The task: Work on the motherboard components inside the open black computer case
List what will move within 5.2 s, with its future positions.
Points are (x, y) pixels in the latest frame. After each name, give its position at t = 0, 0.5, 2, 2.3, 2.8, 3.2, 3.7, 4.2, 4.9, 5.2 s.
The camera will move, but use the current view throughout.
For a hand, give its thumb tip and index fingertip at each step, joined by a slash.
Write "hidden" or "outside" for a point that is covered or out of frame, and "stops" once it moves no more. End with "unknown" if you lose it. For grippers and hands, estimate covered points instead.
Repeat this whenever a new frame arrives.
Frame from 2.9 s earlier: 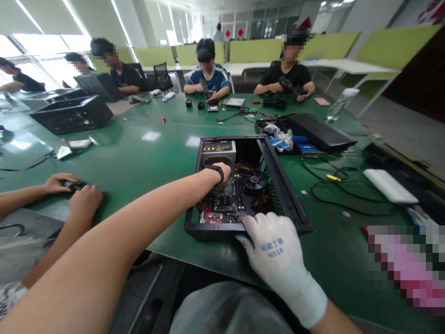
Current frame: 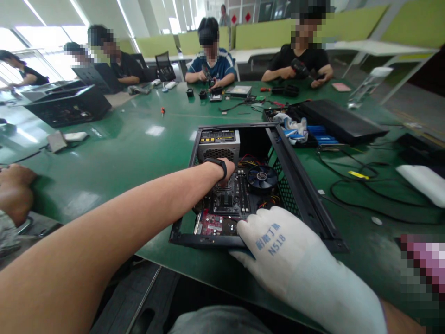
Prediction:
open black computer case: (248, 184) (249, 183) (247, 183) (246, 184) (241, 160) (233, 120) (232, 115) (236, 145) (243, 190) (242, 190)
small square CPU chip: hidden hidden hidden hidden (233, 130) (206, 152) (184, 167) (203, 131) hidden hidden
left hand: (223, 190)/(225, 178) (223, 189)/(226, 178) (223, 190)/(225, 178) (231, 185)/(229, 176) (235, 143)/(233, 136) (207, 161)/(207, 152) (185, 176)/(186, 168) (204, 141)/(202, 135) (218, 194)/(224, 181) (218, 193)/(222, 181)
right hand: (239, 248)/(241, 230) (238, 248)/(242, 234) (235, 247)/(241, 232) (242, 253)/(250, 232) (238, 196)/(252, 190) (234, 129)/(241, 121) (233, 125)/(237, 116) (231, 175)/(241, 166) (242, 261)/(248, 255) (241, 261)/(248, 255)

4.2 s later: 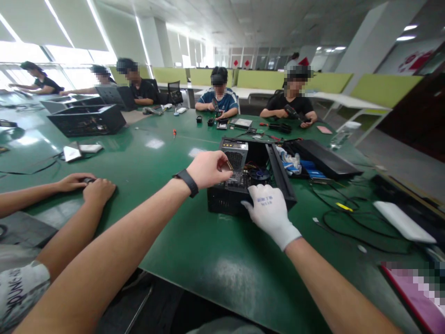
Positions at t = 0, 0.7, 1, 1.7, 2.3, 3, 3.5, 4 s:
open black computer case: (250, 176) (258, 215) stops
left hand: (230, 174)/(227, 167) (231, 216)/(235, 204) stops
right hand: (245, 200)/(252, 193) (259, 277)/(265, 272) (259, 277)/(264, 272) (259, 276)/(266, 274) (257, 275)/(262, 264) (261, 271)/(264, 264) (261, 273)/(267, 270) (260, 273)/(265, 268)

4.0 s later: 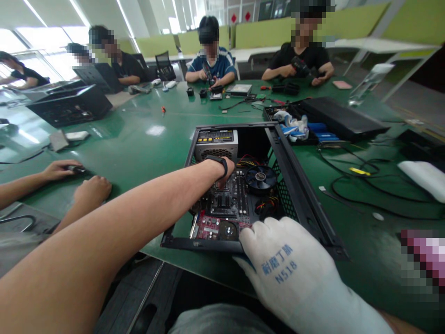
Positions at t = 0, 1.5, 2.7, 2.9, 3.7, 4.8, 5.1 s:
open black computer case: (245, 186) (236, 123) (237, 164) (241, 181) (245, 186) stops
left hand: (220, 192)/(224, 179) (208, 138)/(207, 134) (227, 165)/(224, 157) (225, 180)/(224, 169) (221, 189)/(224, 177) (219, 192)/(224, 180) (218, 191)/(223, 179)
right hand: (244, 250)/(249, 244) (234, 138)/(242, 129) (234, 207)/(245, 200) (239, 240)/(247, 232) (238, 251)/(244, 235) stops

